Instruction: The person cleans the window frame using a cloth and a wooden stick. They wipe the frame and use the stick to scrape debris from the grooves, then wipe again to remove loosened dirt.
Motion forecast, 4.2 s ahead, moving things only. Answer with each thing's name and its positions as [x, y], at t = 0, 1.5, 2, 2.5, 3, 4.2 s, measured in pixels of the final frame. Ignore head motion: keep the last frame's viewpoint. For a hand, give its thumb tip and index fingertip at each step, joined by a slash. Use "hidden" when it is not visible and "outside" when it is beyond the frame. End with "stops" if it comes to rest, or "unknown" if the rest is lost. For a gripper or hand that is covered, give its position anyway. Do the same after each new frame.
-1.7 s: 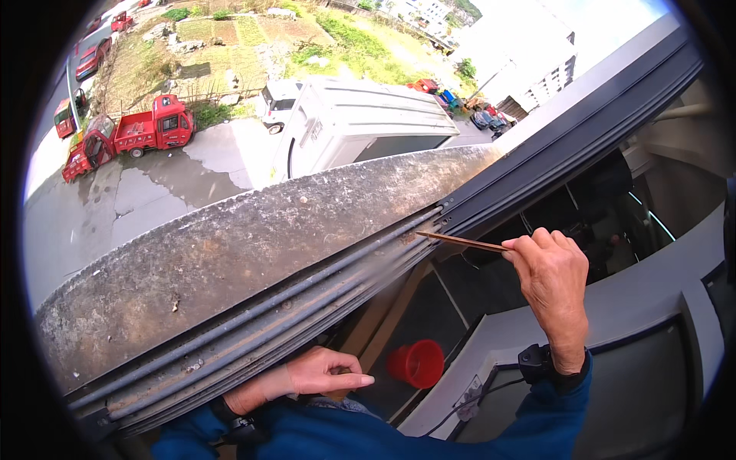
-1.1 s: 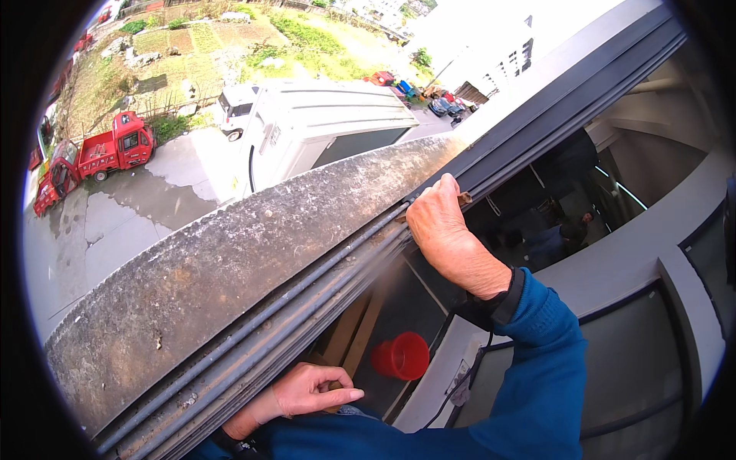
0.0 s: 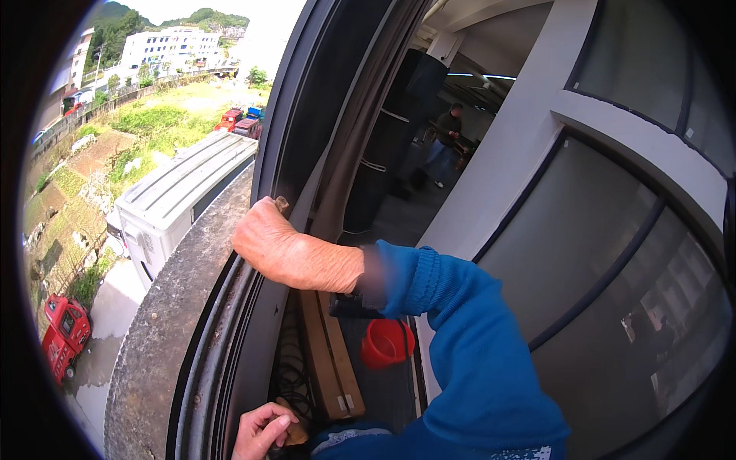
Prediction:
wooden stick: [277, 207] [285, 315] [301, 276] [245, 243] [328, 263] [355, 239]
orange-brown cloth: [292, 430] [278, 413] [250, 370] [230, 324] [233, 327] [200, 445]
gray rag: hidden [277, 453] outside [161, 370] [179, 314] [179, 314]
left hand: [288, 417]/[297, 428] [281, 413]/[275, 405] [210, 421]/[197, 409] [183, 277]/[181, 270] [251, 273]/[244, 264] [184, 438]/[176, 438]
right hand: [266, 254]/[263, 250] [293, 336]/[278, 312] [290, 299]/[277, 290] [263, 245]/[250, 230] [329, 271]/[320, 264] [343, 251]/[331, 245]

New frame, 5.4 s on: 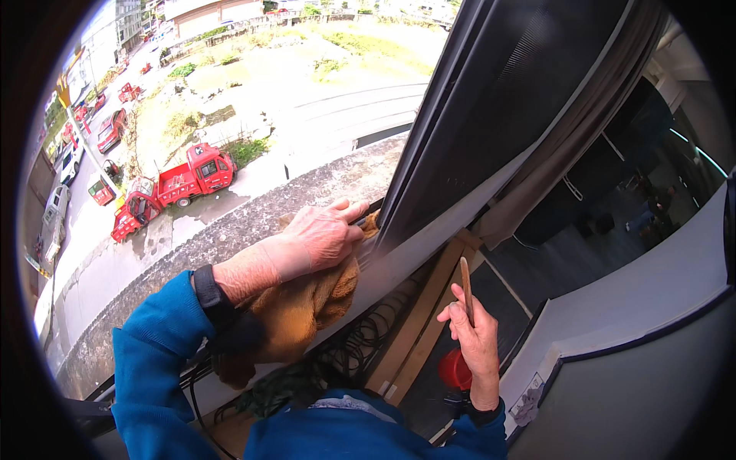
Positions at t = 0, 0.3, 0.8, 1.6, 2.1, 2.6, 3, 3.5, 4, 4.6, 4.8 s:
wooden stick: [468, 294] [475, 301] [462, 287] [509, 325] [462, 340] [448, 339] [456, 334] [392, 314] [445, 237] [406, 180] [422, 151]
orange-brown cloth: [299, 305] [291, 309] [258, 333] [402, 359] [406, 348] [401, 352] [396, 338] [329, 354] [312, 350] [313, 373] [315, 372]
gray rag: [286, 220] [286, 220] [286, 220] [175, 309] [277, 234] [385, 224] [373, 222] [320, 244] [341, 239] [381, 245] [369, 237]
left hand: [352, 245]/[350, 240] [325, 257]/[333, 252] [210, 334]/[220, 323] [164, 335]/[157, 319] [256, 199]/[254, 210] [367, 250]/[370, 239] [361, 249]/[368, 231] [342, 391]/[340, 323] [312, 380]/[324, 326] [304, 399]/[321, 347] [306, 398]/[325, 349]
right hand: [455, 305]/[452, 286] [455, 310]/[452, 288] [438, 299]/[435, 276] [428, 339]/[412, 330] [445, 342]/[443, 341] [433, 344]/[430, 343] [434, 341]/[430, 336] [352, 346]/[336, 325] [406, 235]/[411, 223] [393, 210]/[397, 208] [397, 184]/[403, 182]

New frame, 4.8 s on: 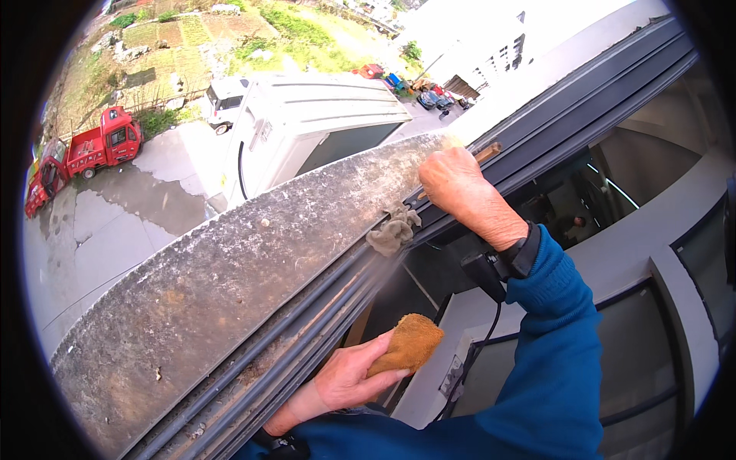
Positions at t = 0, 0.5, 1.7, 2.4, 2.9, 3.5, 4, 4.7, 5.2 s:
wooden stick: [457, 172] [441, 188] [462, 243] [446, 241] [458, 232] [454, 228] [446, 235] [476, 226] [450, 265]
orange-brown cloth: [405, 347] [406, 347] [406, 353] [407, 355] [409, 360] [409, 358] [393, 362] [400, 357] [382, 358]
gray rag: [393, 231] [390, 232] [374, 257] [373, 259] [376, 256] [379, 253] [378, 251] [382, 252] [386, 242]
left hand: [402, 373]/[407, 325] [403, 371]/[408, 324] [404, 376]/[412, 337] [407, 379]/[416, 342] [407, 381]/[416, 347] [406, 381]/[415, 347] [394, 380]/[402, 347] [394, 381]/[403, 349] [383, 375]/[390, 345]
right hand: [430, 192]/[434, 191] [412, 206]/[417, 206] [429, 243]/[436, 242] [420, 249]/[423, 244] [432, 237]/[435, 234] [425, 227]/[432, 229] [419, 245]/[422, 240] [439, 231]/[443, 231] [429, 262]/[432, 255]

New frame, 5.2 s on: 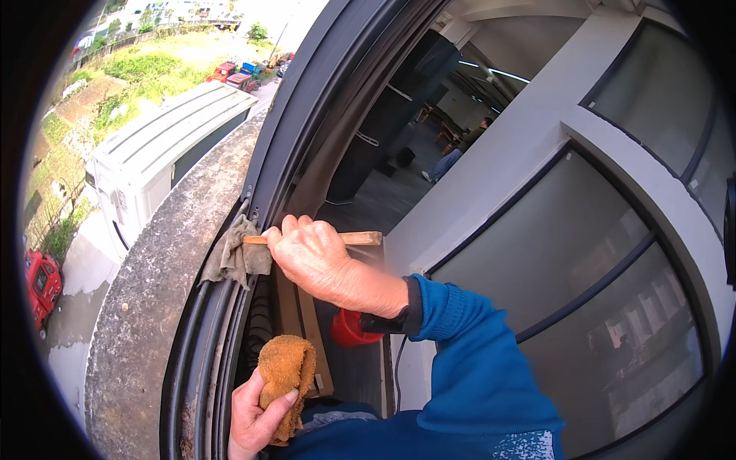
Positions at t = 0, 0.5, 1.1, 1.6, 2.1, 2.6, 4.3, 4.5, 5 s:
wooden stick: [313, 239] [308, 209] [256, 160] [277, 187] [265, 163] [241, 251] [263, 190] [291, 165] [295, 196]
orange-brown cloth: [285, 377] [299, 372] [300, 370] [312, 366] [308, 368] [318, 375] [300, 373] stops
gray rag: [237, 253] [237, 244] [235, 225] [227, 237] [233, 236] [193, 339] [168, 344] [193, 292] [202, 281]
left hand: [294, 394]/[287, 359] [309, 397]/[300, 361] [311, 395]/[302, 355] [317, 396]/[314, 358] [315, 397]/[310, 359] [323, 403]/[321, 368] [306, 392]/[303, 371] stops
right hand: [289, 249]/[288, 240] [281, 222]/[282, 218] [244, 201]/[247, 200] [251, 222]/[257, 221] [249, 205]/[252, 202] [218, 313]/[217, 299] [216, 261]/[215, 254] [252, 210]/[253, 206] [266, 229]/[265, 224]

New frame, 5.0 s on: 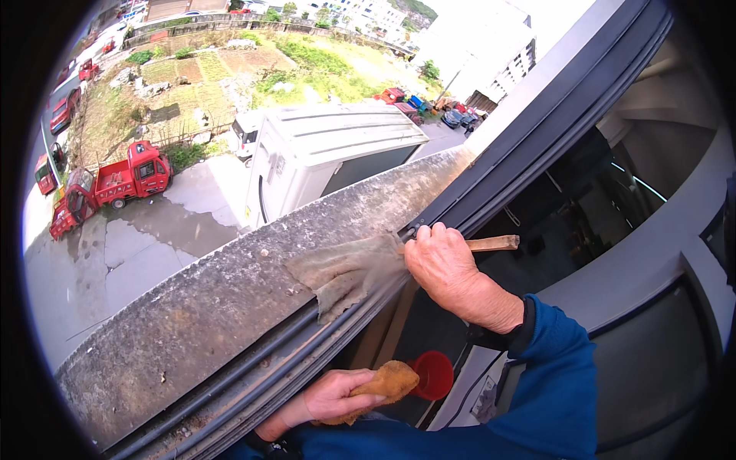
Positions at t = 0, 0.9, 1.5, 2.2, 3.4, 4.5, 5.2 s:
wooden stick: [460, 246] [396, 332] [446, 273] [447, 226] [296, 313] hidden [288, 177]
orange-brown cloth: [384, 385] [365, 398] [382, 382] [391, 382] [363, 394] outside outside
gray rag: [345, 273] [291, 317] [328, 293] [365, 273] [230, 376] [251, 217] [177, 236]
left hand: [379, 402]/[386, 385] [378, 399]/[387, 379] [380, 398]/[388, 382] [384, 402]/[389, 389] [367, 402]/[367, 387] outside outside
right hand: [423, 261]/[425, 256] [344, 344]/[356, 340] [409, 276]/[412, 274] [413, 248]/[415, 246] [264, 360]/[256, 355] [294, 228]/[301, 215] [222, 243]/[216, 236]

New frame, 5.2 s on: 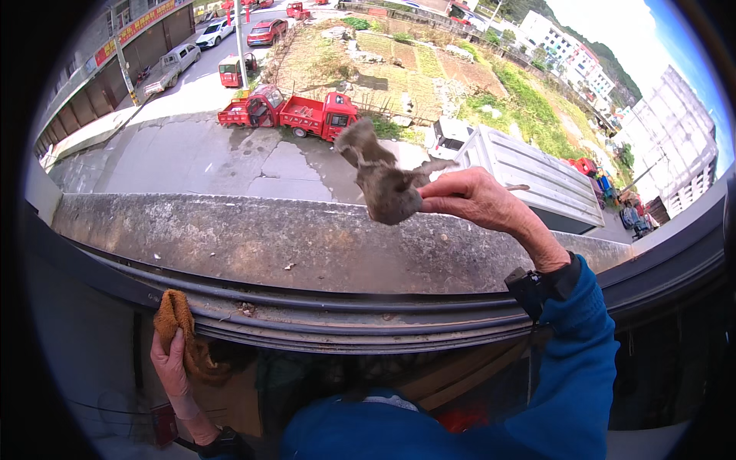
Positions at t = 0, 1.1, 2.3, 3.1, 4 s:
wooden stick: [500, 187] [435, 171] [201, 180] [364, 145] [542, 315]
orange-brown cloth: [184, 333] [187, 335] [203, 341] [190, 338] [182, 328]
gray rag: [385, 178] [363, 205] [157, 236] [233, 232] [444, 319]
left hand: [177, 332]/[171, 312] [188, 339]/[180, 320] [210, 354]/[201, 341] [194, 345]/[185, 331] [178, 331]/[174, 314]
right hand: [422, 206]/[416, 199] [375, 207]/[373, 199] [165, 226]/[159, 222] [259, 177]/[251, 156] [470, 323]/[470, 316]

